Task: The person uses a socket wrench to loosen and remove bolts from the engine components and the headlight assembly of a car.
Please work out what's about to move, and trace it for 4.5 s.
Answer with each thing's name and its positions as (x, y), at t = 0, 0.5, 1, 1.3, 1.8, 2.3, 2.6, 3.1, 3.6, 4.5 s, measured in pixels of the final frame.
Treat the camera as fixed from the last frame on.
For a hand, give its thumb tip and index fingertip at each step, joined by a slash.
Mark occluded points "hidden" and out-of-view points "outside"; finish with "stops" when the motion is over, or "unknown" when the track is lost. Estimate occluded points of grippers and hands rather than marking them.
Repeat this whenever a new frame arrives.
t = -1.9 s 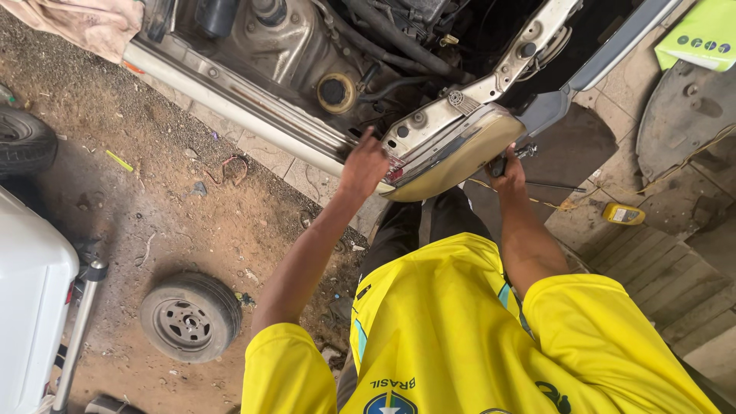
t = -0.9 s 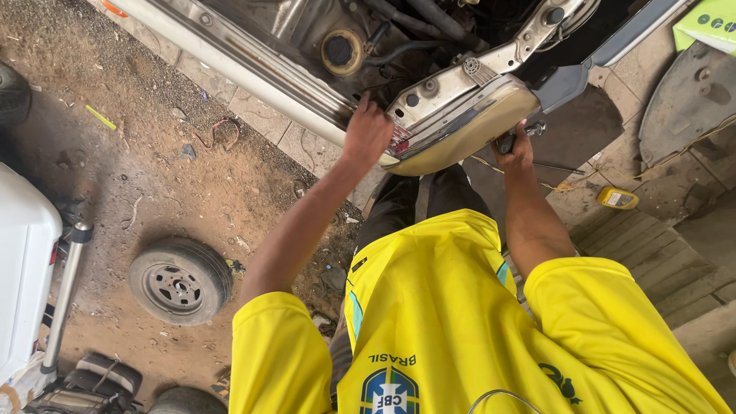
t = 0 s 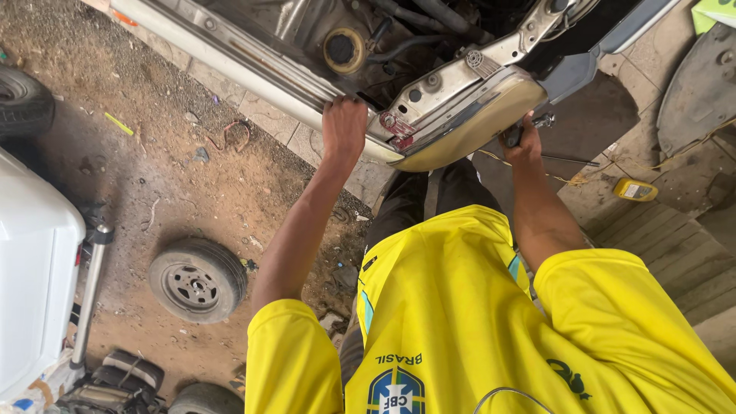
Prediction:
chrome ratchet socket wrench with black grip and extension bar: (527, 128) (528, 131) (528, 131) (530, 134) (529, 137) (564, 173) (569, 213) (539, 229) (519, 209) (527, 172)
left hand: (348, 118)/(351, 116) (414, 85)/(419, 73) (461, 62)/(464, 53) (461, 69)/(463, 58) (458, 78)/(461, 70) (449, 90)/(460, 96) (486, 144)/(485, 140) (472, 154)/(482, 153) (422, 169)/(495, 155) (488, 129)/(489, 145)
right hand: (533, 105)/(518, 98) (532, 108)/(520, 104) (528, 115)/(514, 114) (531, 115)/(512, 115) (530, 121)/(517, 119) (538, 185)/(541, 185) (574, 254)/(586, 245) (577, 274)/(571, 227) (551, 258)/(529, 218) (482, 147)/(471, 142)

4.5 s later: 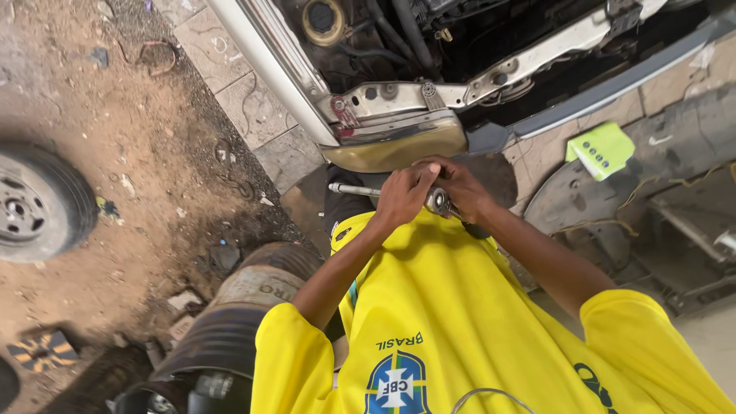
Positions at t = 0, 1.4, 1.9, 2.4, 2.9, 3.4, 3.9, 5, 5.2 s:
chrome ratchet socket wrench with black grip and extension bar: (453, 212) (442, 142) stops
left hand: (436, 164)/(428, 179) (431, 146)/(412, 101) (429, 144)/(424, 101) (434, 141)/(427, 103) (435, 140)/(428, 103) (430, 140)/(428, 106) stops
right hand: (424, 178)/(415, 170) (445, 123)/(445, 127) (451, 93)/(461, 89) (428, 84)/(430, 73) (441, 85)/(422, 81) (427, 80)/(426, 75) (410, 80)/(421, 75) (424, 85)/(418, 73) (432, 80)/(423, 71)

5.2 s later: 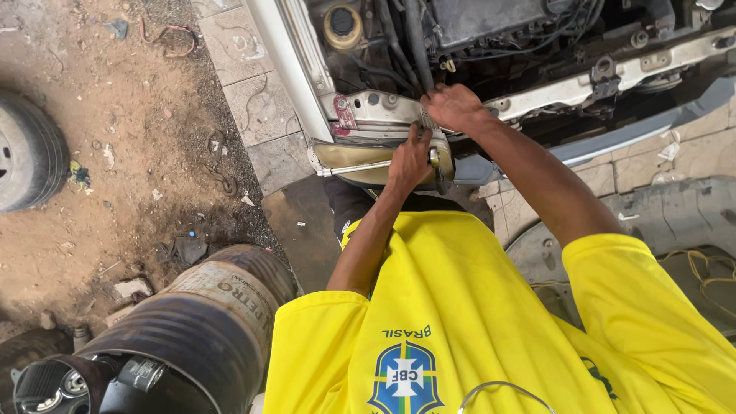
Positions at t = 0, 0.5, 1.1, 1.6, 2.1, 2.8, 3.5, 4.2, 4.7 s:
right hand: (438, 109)/(431, 100) (432, 113)/(428, 108) (437, 108)/(428, 101) (423, 107)/(426, 110) (423, 111)/(422, 109) (425, 116)/(427, 114) stops

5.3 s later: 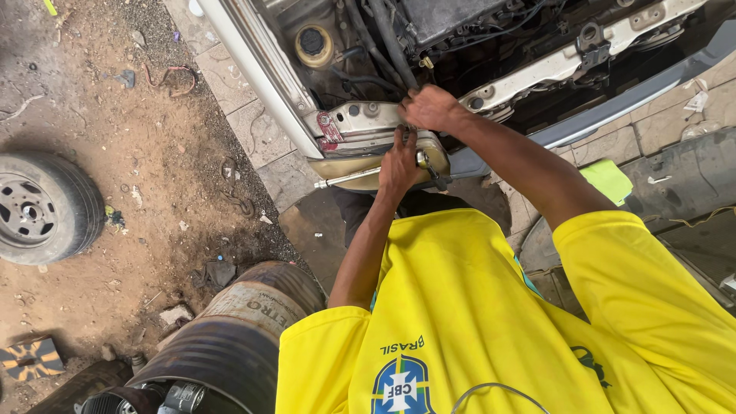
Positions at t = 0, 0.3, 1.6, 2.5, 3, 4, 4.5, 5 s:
chrome ratchet socket wrench with black grip and extension bar: (427, 164) (425, 167) (454, 196) (490, 113) (489, 99) (446, 127) (434, 89) (496, 56)
left hand: (417, 163)/(412, 129) (417, 160)/(410, 129) (432, 193)/(442, 180) (435, 102)/(430, 88) (431, 99)/(429, 85) (433, 86)/(429, 90) (442, 101)/(438, 96) (454, 54)/(450, 49)
right hand: (413, 113)/(412, 107) (411, 112)/(414, 107) (457, 219)/(463, 179) (501, 145)/(521, 140) (503, 134)/(520, 130) (432, 206)/(452, 156) (358, 67)/(364, 17) unknown

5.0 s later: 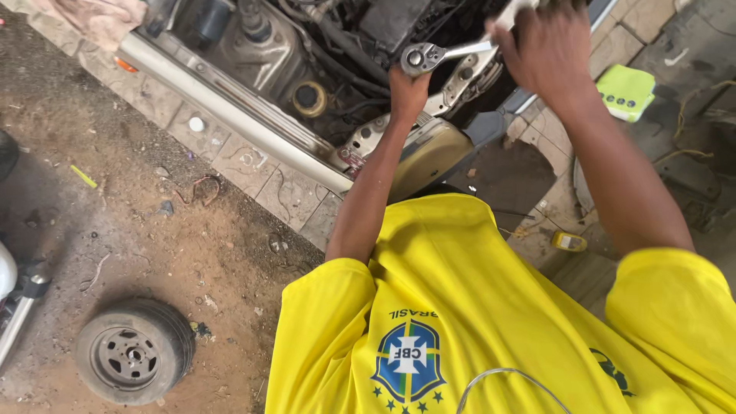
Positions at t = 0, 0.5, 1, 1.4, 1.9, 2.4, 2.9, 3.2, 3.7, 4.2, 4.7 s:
chrome ratchet socket wrench with black grip and extension bar: (469, 49) (384, 118) (408, 68) (462, 38) (382, 110) (428, 36) (396, 138) (384, 91) (451, 107) (364, 111) (396, 36)
left hand: (431, 65)/(426, 62) (421, 82)/(418, 82) (427, 81)/(419, 77) (426, 71)/(421, 64) (422, 77)/(416, 81) (421, 76)/(417, 74) (413, 91)/(408, 90) (406, 89)/(398, 81) (404, 97)/(402, 97) (405, 94)/(401, 95) (410, 85)/(406, 89)

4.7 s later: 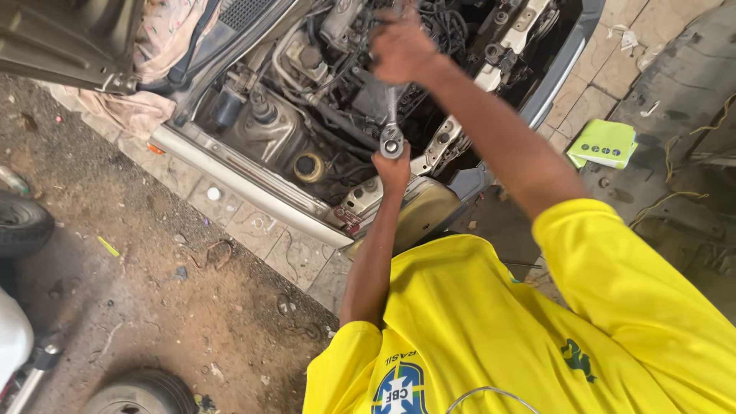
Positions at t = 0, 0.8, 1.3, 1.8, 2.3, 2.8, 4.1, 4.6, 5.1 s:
chrome ratchet socket wrench with black grip and extension bar: (391, 103) (412, 179) (350, 152) (423, 101) (443, 177) (367, 180) (408, 184) (347, 152) (435, 115)
right hand: (376, 66)/(385, 60) (421, 260)/(428, 229) (280, 183)/(280, 179) (438, 39)/(444, 42) (464, 245)/(474, 166) (301, 236)/(294, 226) (406, 286)/(387, 230) (265, 183)/(262, 176) (451, 71)/(451, 64)

